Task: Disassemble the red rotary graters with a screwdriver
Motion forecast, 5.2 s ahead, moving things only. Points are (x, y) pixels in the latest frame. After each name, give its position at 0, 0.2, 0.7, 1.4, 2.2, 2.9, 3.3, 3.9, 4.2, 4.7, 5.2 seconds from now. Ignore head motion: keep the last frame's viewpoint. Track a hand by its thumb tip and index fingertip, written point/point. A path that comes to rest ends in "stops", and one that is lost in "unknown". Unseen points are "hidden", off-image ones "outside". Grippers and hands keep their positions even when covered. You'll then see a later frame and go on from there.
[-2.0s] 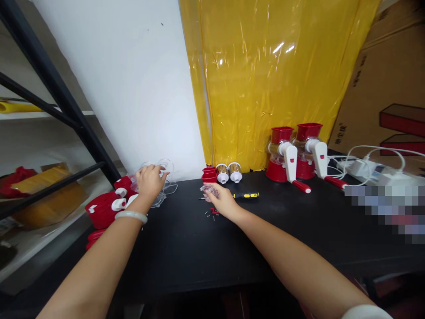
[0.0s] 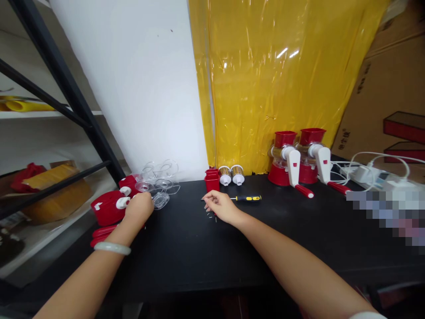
red food pusher: (285, 139) (285, 139) (285, 139) (283, 137) hidden hidden (256, 173) (241, 128) (218, 137) (206, 157) (210, 161)
white crank with red grip: (294, 173) (294, 173) (294, 173) (293, 172) (263, 181) (226, 191) (224, 190) (216, 207) stops
metal grating drum: (281, 154) (281, 154) (281, 154) (281, 155) (269, 169) (254, 188) stops
clear grater housing: (281, 155) (281, 155) (280, 155) (280, 156) (268, 170) (251, 189) (250, 188) (249, 183) stops
red grater base with white knob: (279, 175) (279, 175) (279, 175) (279, 175) (265, 194) (246, 219) (246, 221) stops
left hand: (151, 199)/(148, 203) (154, 198)/(148, 199) (161, 189)/(150, 189) (164, 190)/(157, 191) (212, 201)/(204, 195) (234, 199)/(228, 179) (230, 198)/(228, 177) (213, 151)/(208, 134) (231, 151)/(216, 126) (214, 164)/(206, 158) (216, 169)/(205, 157)
right hand: (203, 200)/(203, 201) (204, 200)/(204, 200) (258, 134)/(259, 128) (278, 142)/(281, 131) unknown

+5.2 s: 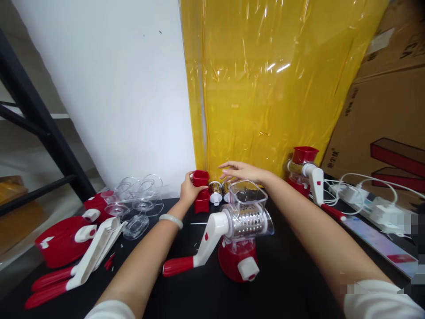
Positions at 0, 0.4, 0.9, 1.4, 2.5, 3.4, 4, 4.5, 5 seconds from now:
white crank with red grip: (206, 246) (206, 246) (206, 246) (206, 246) (206, 246) (206, 246) (206, 246) (206, 246) (214, 230)
left hand: (207, 187)/(195, 172) (209, 187)/(196, 176) (207, 182)/(198, 178) (201, 170)/(209, 173) (203, 187)/(200, 181) (215, 256)/(212, 210) (242, 304)/(224, 250) (235, 280)/(230, 251) (232, 231)/(222, 218)
right hand: (221, 172)/(218, 170) (224, 169)/(220, 167) (226, 168)/(221, 166) (213, 169)/(212, 166) (204, 182)/(200, 180) (275, 200)/(246, 186) (262, 229)/(264, 195) (259, 221)/(258, 185) (259, 236)/(254, 223)

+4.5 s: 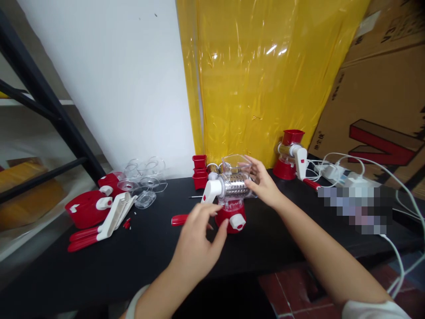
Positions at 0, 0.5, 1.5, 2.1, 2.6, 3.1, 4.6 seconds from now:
white crank with red grip: (208, 197) (209, 195) (210, 192) (211, 192) (171, 183) (167, 219) (179, 215)
metal grating drum: (236, 187) (237, 185) (238, 187) (238, 187) (236, 181) (243, 186) (233, 169)
left hand: (223, 221)/(220, 203) (223, 192)/(215, 184) (215, 186)/(213, 186) (217, 186)/(215, 187) (172, 165)/(173, 169) (184, 188)/(175, 195) (221, 233)/(218, 206)
right hand: (243, 182)/(245, 158) (243, 195)/(241, 188) (244, 196)/(236, 190) (243, 195)/(237, 192) (242, 192)/(237, 188) (249, 189)/(244, 191) (233, 149)/(234, 152)

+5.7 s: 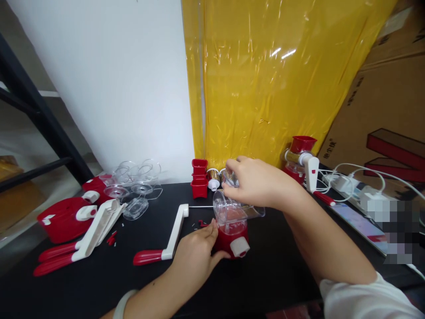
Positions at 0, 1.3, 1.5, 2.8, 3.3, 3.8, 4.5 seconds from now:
clear grater housing: (237, 202) (236, 203) (241, 201) (239, 216) (236, 219) (235, 219) (226, 211)
red grater base with white knob: (232, 241) (231, 240) (232, 240) (73, 169) (83, 171) (91, 173) (91, 173)
left hand: (223, 255)/(222, 229) (222, 247)/(219, 219) (230, 252)/(224, 200) (93, 168)/(49, 159) unknown
right hand: (225, 185)/(230, 178) (245, 198)/(217, 176) (253, 195)/(224, 163) (243, 208)/(231, 181) (238, 216)/(226, 188) (237, 218)/(226, 189) (217, 178)/(228, 167)

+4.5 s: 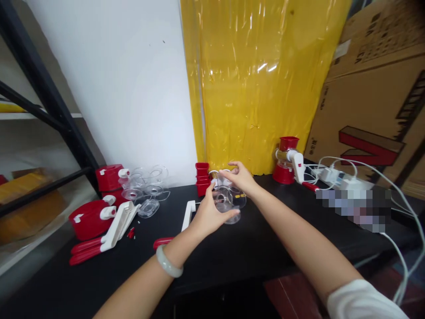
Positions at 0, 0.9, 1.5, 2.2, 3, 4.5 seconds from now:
white crank with red grip: (187, 221) (187, 221) (186, 228) (186, 213) (191, 194) (184, 193)
clear grater housing: (228, 198) (226, 204) (265, 183) (263, 188) stops
black and yellow screwdriver: (240, 196) (240, 196) (240, 196) (240, 196) (236, 198) (245, 186)
left hand: (236, 214)/(218, 183) (219, 201)/(212, 183) (200, 210)/(188, 205) (191, 200)/(188, 195) (199, 189)/(195, 187) (190, 186)/(187, 187)
right hand: (219, 172)/(227, 165) (230, 193)/(227, 180) (258, 176)/(272, 171) (255, 175)/(268, 168) (236, 201)/(235, 196) (239, 185)/(241, 183)

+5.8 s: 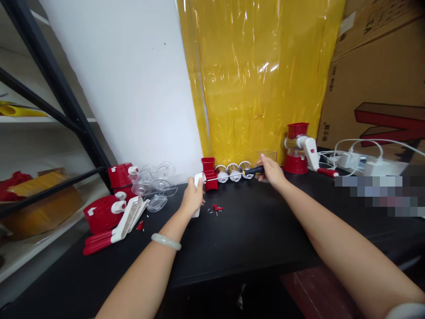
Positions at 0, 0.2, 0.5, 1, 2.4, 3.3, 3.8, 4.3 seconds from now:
right hand: (257, 157)/(259, 166) (254, 160)/(262, 173) (252, 163)/(256, 160) (251, 162)/(256, 173) (252, 164)/(258, 164) (253, 160)/(257, 170) (249, 169)/(253, 168) (251, 165)/(257, 170)

